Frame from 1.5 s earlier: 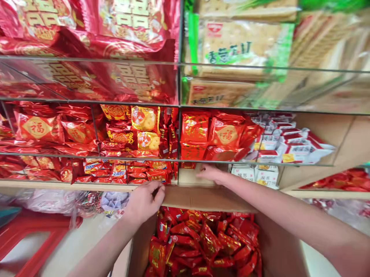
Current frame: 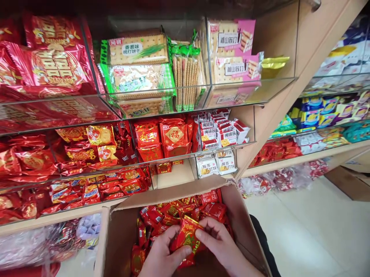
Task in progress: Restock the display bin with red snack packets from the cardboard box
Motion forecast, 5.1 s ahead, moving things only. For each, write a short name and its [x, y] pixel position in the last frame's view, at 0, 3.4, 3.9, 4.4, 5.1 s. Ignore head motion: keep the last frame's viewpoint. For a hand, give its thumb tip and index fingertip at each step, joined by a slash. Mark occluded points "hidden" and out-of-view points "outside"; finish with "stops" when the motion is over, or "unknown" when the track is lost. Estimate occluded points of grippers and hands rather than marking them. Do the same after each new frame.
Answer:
left hand: [192, 249]/[192, 234] [131, 195]/[131, 204] [132, 195]/[132, 202] [130, 195]/[132, 199] [145, 240]/[151, 225]

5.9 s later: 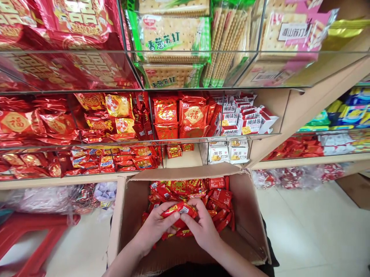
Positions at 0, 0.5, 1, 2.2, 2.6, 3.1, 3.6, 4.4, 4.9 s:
red and gold snack packet: [180, 210] [182, 204] [183, 207] [208, 229] hidden hidden hidden hidden hidden
red and gold snack packet: hidden hidden hidden hidden [194, 213] [190, 224] [190, 204] [173, 156] hidden
left hand: [180, 213]/[181, 203] [177, 207]/[170, 185] [175, 209]/[169, 188] [171, 215]/[176, 207] [171, 214]/[174, 209] [188, 215]/[194, 210] [170, 197]/[174, 201] [140, 170]/[142, 177] [141, 171]/[142, 179]
right hand: [184, 214]/[186, 208] [194, 211]/[193, 199] [190, 215]/[187, 201] [220, 234]/[213, 218] [200, 218]/[201, 211] [193, 213]/[191, 213] [197, 211]/[196, 205] [176, 158]/[175, 154] unknown

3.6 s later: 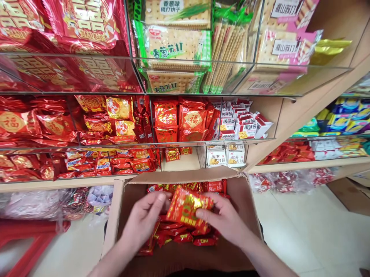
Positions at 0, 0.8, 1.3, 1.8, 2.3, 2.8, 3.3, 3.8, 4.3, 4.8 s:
red and gold snack packet: [188, 208] [171, 159] hidden hidden hidden hidden hidden hidden hidden hidden
red and gold snack packet: hidden hidden hidden hidden hidden [217, 186] [224, 188] [195, 217] [199, 214] [179, 162]
left hand: [168, 200]/[173, 204] [138, 174]/[139, 180] [139, 175]/[139, 182] [139, 174]/[139, 181] [140, 171]/[140, 178] [165, 218]/[168, 201] [168, 219]/[169, 201] [187, 208]/[187, 204] [182, 212]/[182, 202] [147, 169]/[144, 175]
right hand: [196, 214]/[194, 208] [174, 161]/[173, 157] unknown

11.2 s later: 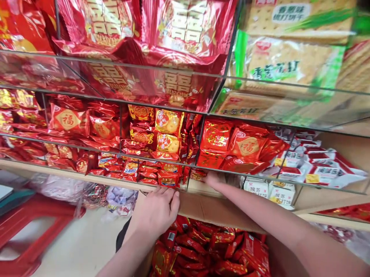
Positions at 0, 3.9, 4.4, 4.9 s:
red and gold snack packet: hidden [251, 255] outside outside
right hand: [200, 177]/[201, 175] [267, 265]/[256, 247] outside outside

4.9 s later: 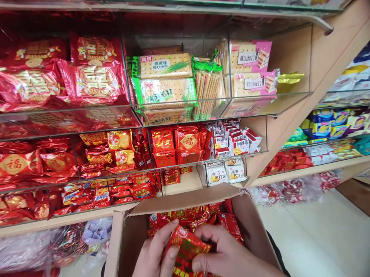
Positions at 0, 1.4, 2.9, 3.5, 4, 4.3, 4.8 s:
red and gold snack packet: hidden hidden [213, 236] [210, 253] stops
red and gold snack packet: hidden hidden hidden [188, 241] [211, 204] [184, 187] [169, 187]
left hand: [174, 249]/[176, 224] [142, 204]/[146, 206] [210, 247]/[207, 231] [190, 253]/[184, 252] [167, 229]/[166, 227] [145, 196]/[144, 203] [142, 200]/[144, 206]

